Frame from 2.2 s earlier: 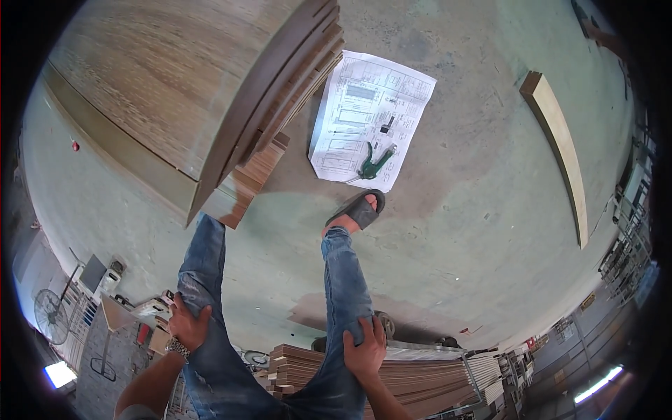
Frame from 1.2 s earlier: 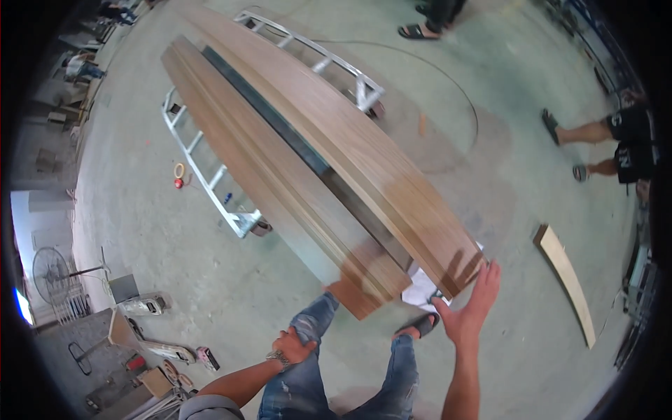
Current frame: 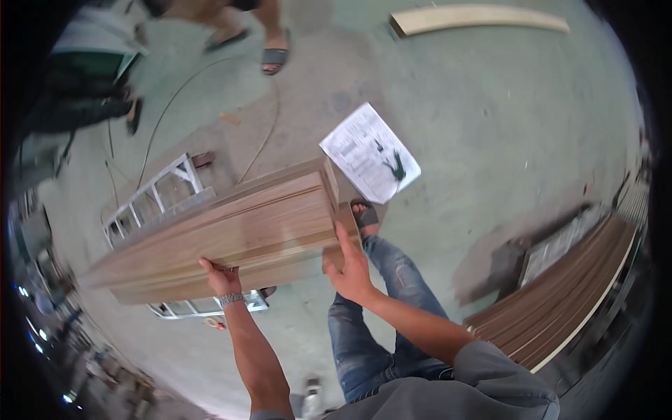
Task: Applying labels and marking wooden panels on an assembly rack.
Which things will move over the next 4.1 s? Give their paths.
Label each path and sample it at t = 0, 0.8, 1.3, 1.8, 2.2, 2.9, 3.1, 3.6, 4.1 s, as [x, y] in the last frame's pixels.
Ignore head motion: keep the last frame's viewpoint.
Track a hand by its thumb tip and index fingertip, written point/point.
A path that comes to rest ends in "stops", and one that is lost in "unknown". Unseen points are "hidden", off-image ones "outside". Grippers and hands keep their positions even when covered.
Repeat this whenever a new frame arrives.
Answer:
long brown wooden panel: [236, 226] [219, 240] [211, 301] [220, 297] [245, 304] [231, 300] [246, 293] [246, 290] [246, 288]
long brown wooden panel: hidden hidden [198, 228] [198, 228] [198, 228] [198, 228] [198, 228] [198, 228] [243, 219]
left hand: [200, 258]/[212, 249] [204, 263]/[216, 249] [183, 316]/[191, 300] [228, 308]/[242, 285] [262, 312]/[276, 293] [241, 306]/[253, 289] [236, 303]/[246, 288] [228, 298]/[239, 296] [255, 272]/[261, 269]
right hand: [329, 262]/[341, 224] [325, 213]/[334, 199] [349, 270]/[352, 273] [477, 210]/[481, 210] [488, 195]/[493, 191] [438, 218]/[447, 215] [421, 225]/[426, 219] [370, 237]/[378, 242] [324, 225]/[307, 184]

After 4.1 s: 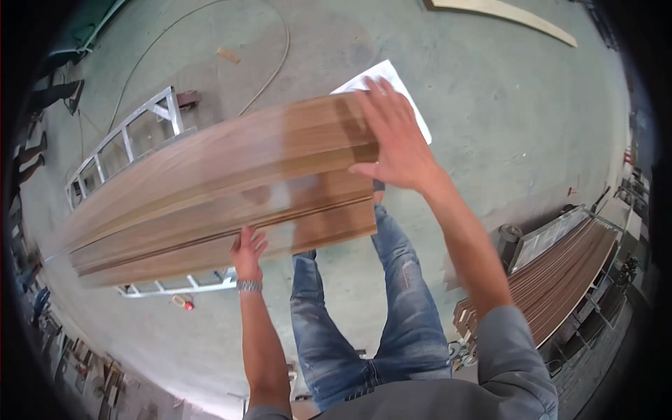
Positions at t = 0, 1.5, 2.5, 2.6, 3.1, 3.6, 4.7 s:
long brown wooden panel: [231, 163] [226, 265] [228, 249] [219, 261] [238, 249] stops
long brown wooden panel: hidden [143, 184] [143, 184] [143, 184] [143, 184] [227, 177] [207, 243]
left hand: [243, 228]/[247, 227] [209, 293]/[225, 264] [175, 271]/[188, 255] [162, 282]/[174, 271] [213, 243]/[226, 239] [205, 196]/[223, 188] [187, 264]/[203, 243]
right hand: [363, 156]/[362, 91] [511, 165]/[503, 169] [428, 181]/[424, 183] [407, 185]/[402, 189] [412, 150]/[418, 138] [373, 133]/[372, 116] [502, 164]/[497, 175]

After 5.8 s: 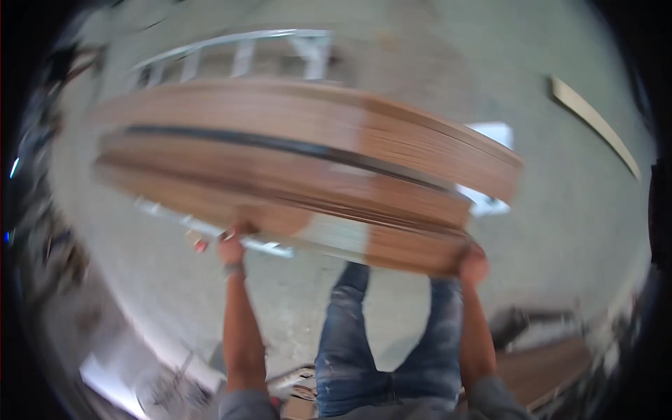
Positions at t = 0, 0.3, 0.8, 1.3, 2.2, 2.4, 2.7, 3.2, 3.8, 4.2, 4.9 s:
long brown wooden panel: [304, 118] [304, 118] [380, 136] [356, 177] [308, 212] [314, 244] [289, 260] [266, 248] [248, 232] [234, 228] [242, 222]
left hand: [236, 233]/[235, 231] [303, 237]/[306, 237] [389, 156]/[392, 169] [367, 199]/[378, 197] [325, 227]/[346, 213] [341, 260]/[361, 245] [318, 273]/[341, 254] [304, 266]/[326, 248] [268, 243]/[287, 233] [281, 233]/[282, 240] [344, 241]/[331, 246]
right hand: [468, 252]/[475, 250] [476, 244]/[485, 239] [489, 204]/[509, 189] [487, 210]/[482, 206] [546, 263]/[536, 265] [562, 270]/[552, 268] [547, 269]/[549, 267] [541, 271]/[540, 275] [517, 256]/[511, 256] [499, 242]/[492, 245] [476, 237]/[480, 230]

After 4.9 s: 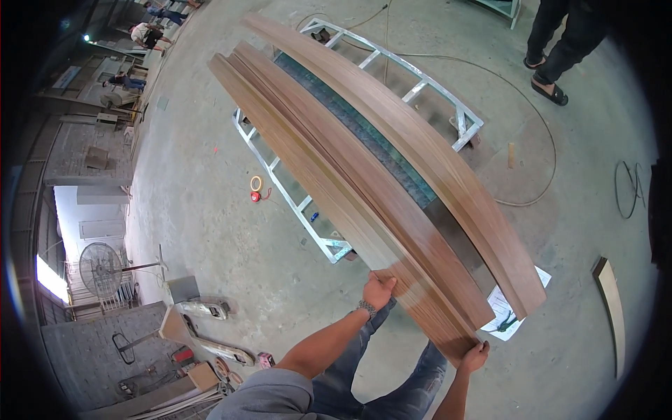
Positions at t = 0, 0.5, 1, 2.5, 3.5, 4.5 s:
long brown wooden panel: [341, 205] [352, 215] [362, 226] [360, 197] stops
roll of yellow masking tape: [256, 184] [256, 184] [256, 184] [256, 184] [256, 184] [251, 156]
left hand: [397, 279]/[380, 276] [396, 277]/[377, 274] [392, 272]/[379, 279] [278, 322]/[280, 328] [261, 216]/[262, 218] [257, 176]/[263, 172]
right hand: [482, 345]/[487, 343] [482, 343]/[486, 340] [477, 341]/[480, 337] [384, 246]/[403, 227] [310, 158]/[316, 141] [306, 155]/[311, 139]

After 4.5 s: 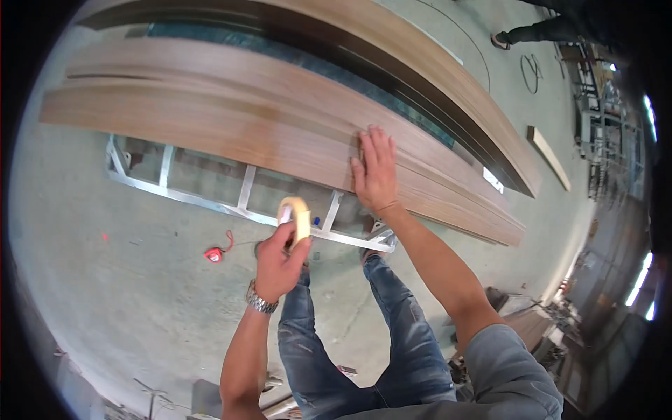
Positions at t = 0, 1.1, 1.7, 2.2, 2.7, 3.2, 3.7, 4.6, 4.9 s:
roll of yellow masking tape: [294, 220] [321, 175] [313, 151] [309, 152] [314, 152] [332, 164] [238, 253] [480, 218] [485, 223]
left hand: [304, 242]/[300, 228] [319, 195]/[302, 193] [340, 160]/[323, 154] [337, 151]/[326, 149] [347, 162]/[323, 159] [341, 171]/[319, 180] [257, 237]/[251, 263] [472, 224]/[469, 215] [479, 232]/[475, 221]
right hand: [359, 161]/[364, 134] [336, 190]/[338, 192] [356, 169]/[358, 172] [360, 180]/[374, 172] [320, 189]/[334, 164] [310, 184]/[335, 156] [380, 211]/[388, 179] [501, 263]/[499, 259] [507, 262]/[504, 258]

